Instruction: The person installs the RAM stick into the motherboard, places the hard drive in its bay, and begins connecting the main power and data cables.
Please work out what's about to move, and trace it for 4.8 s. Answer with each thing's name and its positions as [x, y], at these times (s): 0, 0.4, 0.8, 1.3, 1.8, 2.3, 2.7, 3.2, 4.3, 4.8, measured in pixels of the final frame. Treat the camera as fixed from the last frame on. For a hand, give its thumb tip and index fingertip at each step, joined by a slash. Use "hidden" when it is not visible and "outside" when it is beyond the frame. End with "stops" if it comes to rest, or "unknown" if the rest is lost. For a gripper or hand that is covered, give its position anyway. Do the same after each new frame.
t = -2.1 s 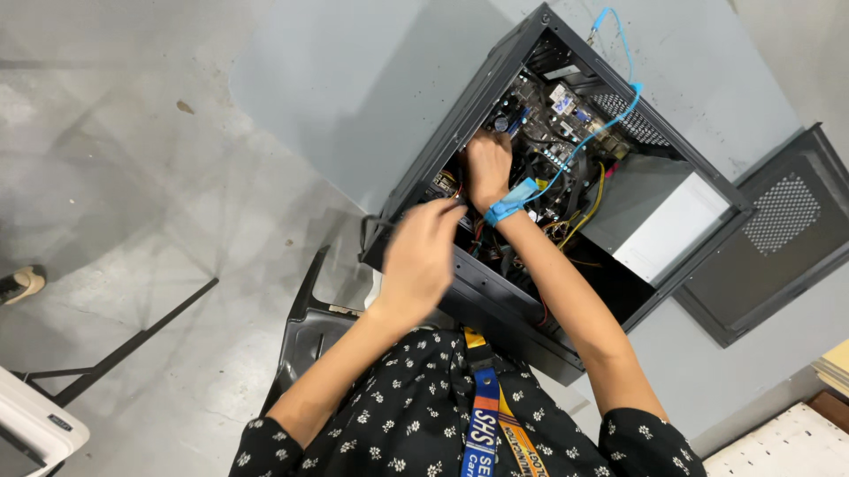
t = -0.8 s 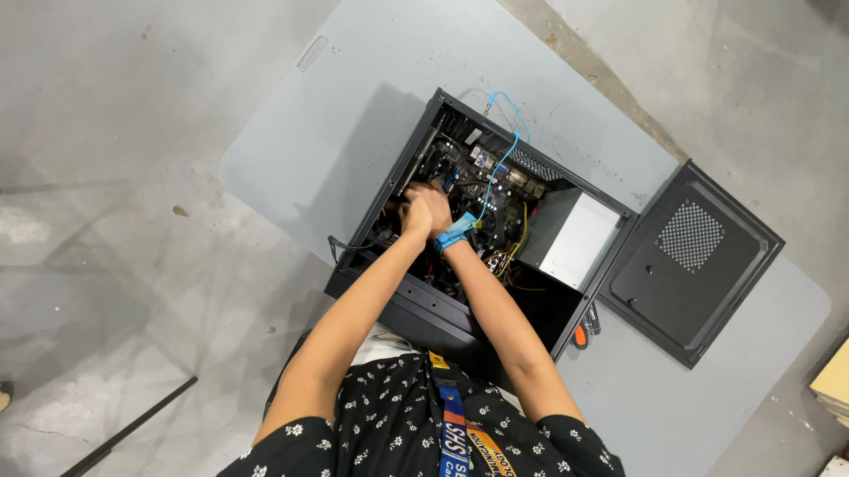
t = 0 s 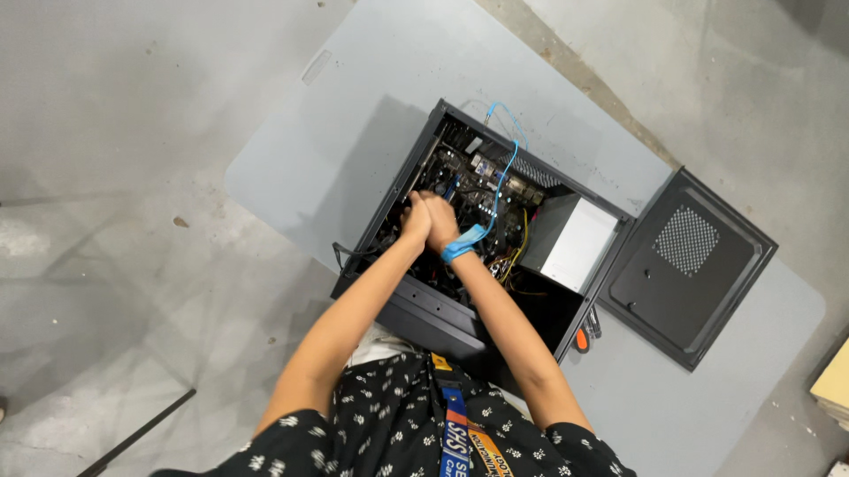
black SATA data cable: [427, 195] [450, 210] [467, 216] [466, 219] [466, 214] [467, 215] [467, 217] [466, 221] [467, 214] [465, 212]
left hand: [412, 184]/[420, 208] [446, 206]/[452, 210] [448, 217]/[452, 218] [454, 221]/[454, 218] [453, 220]/[456, 215] [453, 218]/[459, 217] [456, 224]/[460, 226] [457, 228]/[459, 230] [457, 213]/[459, 217] [456, 218]/[455, 215]
right hand: [418, 201]/[426, 197] [450, 224]/[453, 218] [458, 223]/[462, 216] [458, 222]/[464, 216] [460, 218]/[461, 216] [460, 221]/[462, 216] [461, 222]/[462, 220] [457, 228]/[459, 223] [465, 218]/[465, 216] [458, 219]/[463, 214]

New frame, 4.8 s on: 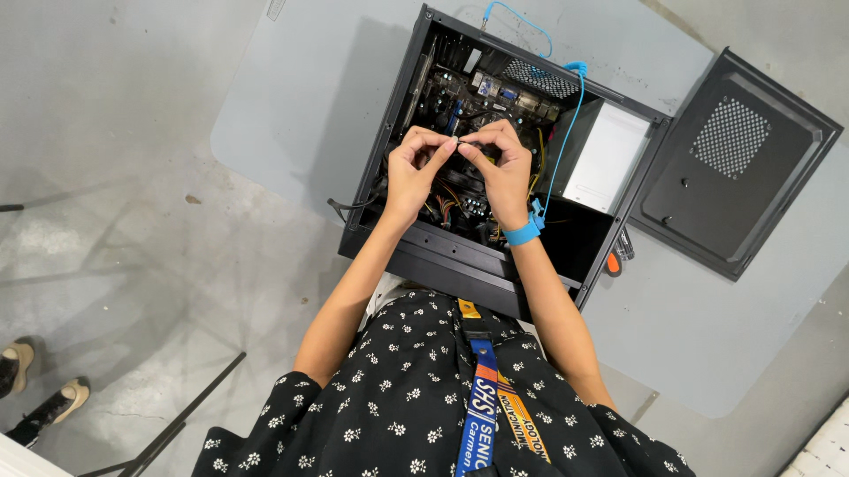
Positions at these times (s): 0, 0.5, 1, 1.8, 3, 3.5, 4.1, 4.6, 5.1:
black SATA data cable: [467, 142] [464, 133] [456, 134] [471, 137] [479, 133] stops
right hand: [460, 151]/[464, 144] [465, 143]/[474, 129] [454, 152]/[451, 141] [465, 151]/[468, 146] [472, 151]/[467, 149] [469, 153]/[464, 152] [467, 153]/[467, 156] stops

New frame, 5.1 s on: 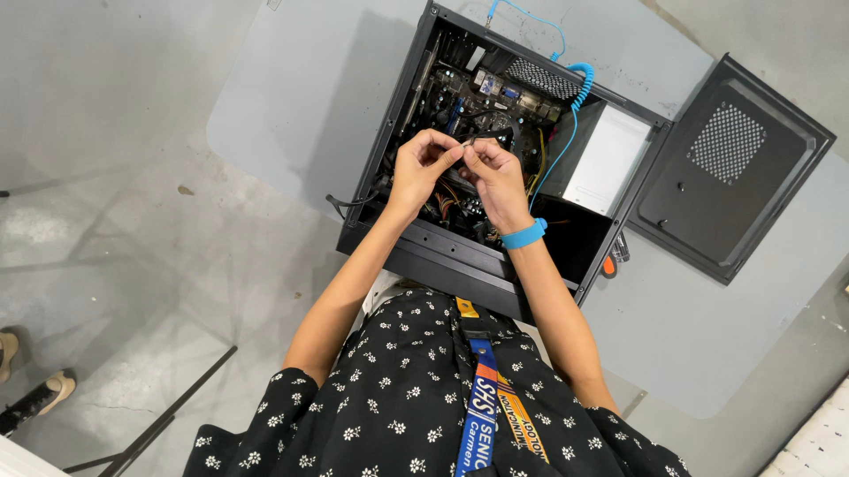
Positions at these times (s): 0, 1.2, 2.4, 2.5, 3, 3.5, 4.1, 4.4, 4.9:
right hand: [467, 152]/[464, 157] [460, 147]/[470, 145] [464, 150]/[461, 153] [463, 148]/[459, 151] [478, 143]/[469, 141] [477, 146]/[474, 146] [477, 144]/[476, 142] stops

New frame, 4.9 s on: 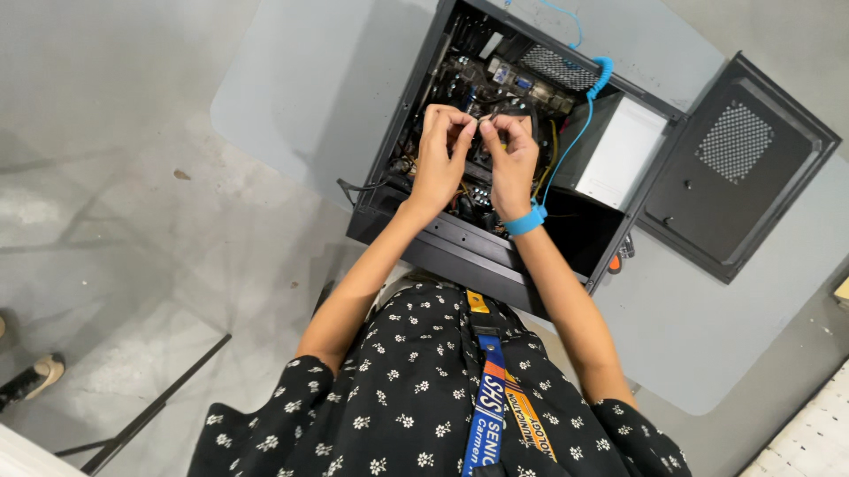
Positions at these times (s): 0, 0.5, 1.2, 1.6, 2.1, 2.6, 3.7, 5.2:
black SATA data cable: [507, 111] [449, 111] [445, 116] [447, 113] [444, 111] [443, 113] [443, 126] [453, 135]
left hand: [473, 130]/[471, 131] [364, 197]/[356, 186] [382, 192]/[367, 181] [379, 191]/[368, 184] [378, 191]/[367, 183] [381, 190]/[370, 183] [378, 192]/[370, 187] [383, 188]/[376, 181]
right hand: [485, 128]/[485, 129] [418, 117]/[427, 117] [412, 125]/[423, 124] [417, 126]/[423, 124] [415, 127]/[421, 124] [419, 133]/[420, 132] [417, 138]/[407, 125] [437, 156]/[430, 147]

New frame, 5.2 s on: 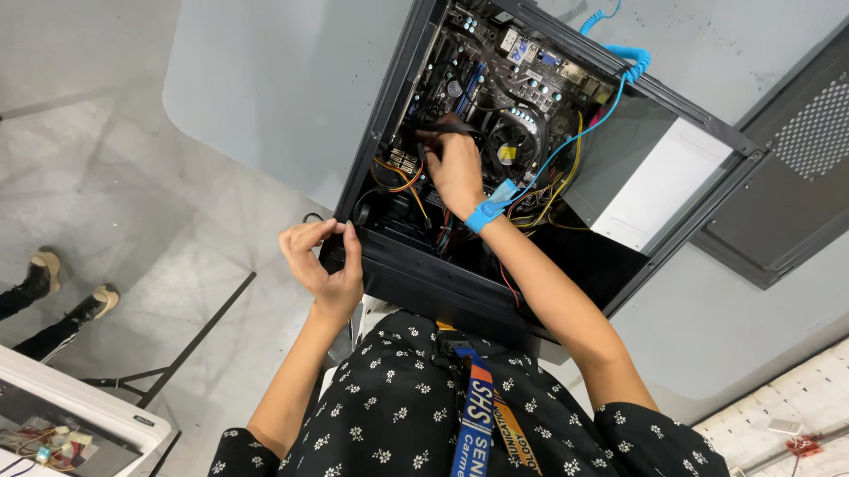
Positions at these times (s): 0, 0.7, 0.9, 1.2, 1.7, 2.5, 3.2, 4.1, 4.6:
black SATA data cable: [446, 129] [438, 122] [436, 130] [432, 133] [436, 117] [473, 90] [466, 84] [482, 86] [475, 73]
left hand: [348, 228]/[337, 228] [346, 228]/[334, 225] [345, 230]/[333, 227] [344, 230]/[333, 230] [345, 230]/[334, 229] [357, 194]/[348, 192] stops
right hand: [427, 155]/[419, 142] [402, 136]/[407, 126] [403, 133]/[405, 123] [410, 131]/[407, 122] [392, 144]/[390, 113] [431, 111]/[433, 99] [440, 98]/[444, 79] [442, 125]/[454, 100] [439, 94]/[452, 77]

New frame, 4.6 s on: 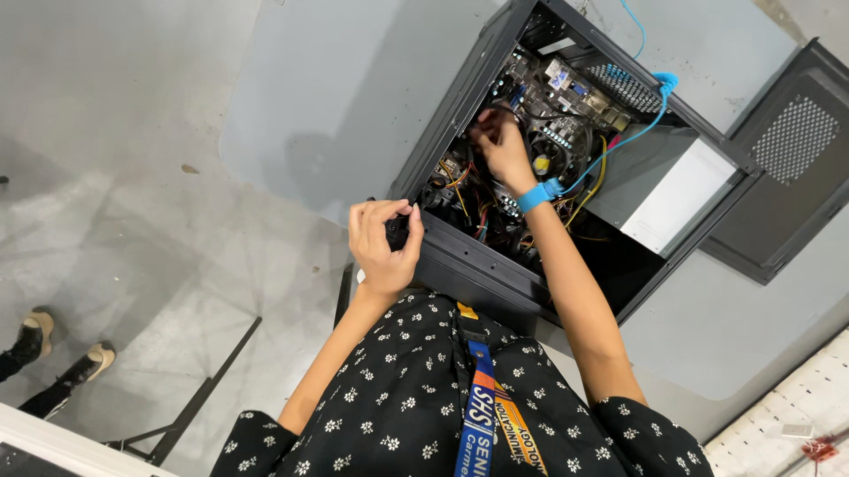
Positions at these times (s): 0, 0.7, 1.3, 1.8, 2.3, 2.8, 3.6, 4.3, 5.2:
black SATA data cable: [497, 110] [497, 110] [488, 123] [486, 125] [491, 126] [494, 128] stops
left hand: [415, 214]/[408, 211] [473, 178]/[469, 145] [471, 195]/[466, 168] [469, 191]/[467, 169] [478, 198]/[475, 176] [493, 270]/[495, 229] [491, 272]/[489, 232] stops
right hand: [466, 130]/[476, 115] [462, 143]/[473, 126] [452, 154]/[456, 138] [446, 142]/[455, 135] [454, 143]/[457, 135] [455, 144]/[461, 136] [458, 146]/[463, 139] [459, 148]/[468, 141] [461, 144]/[468, 144]

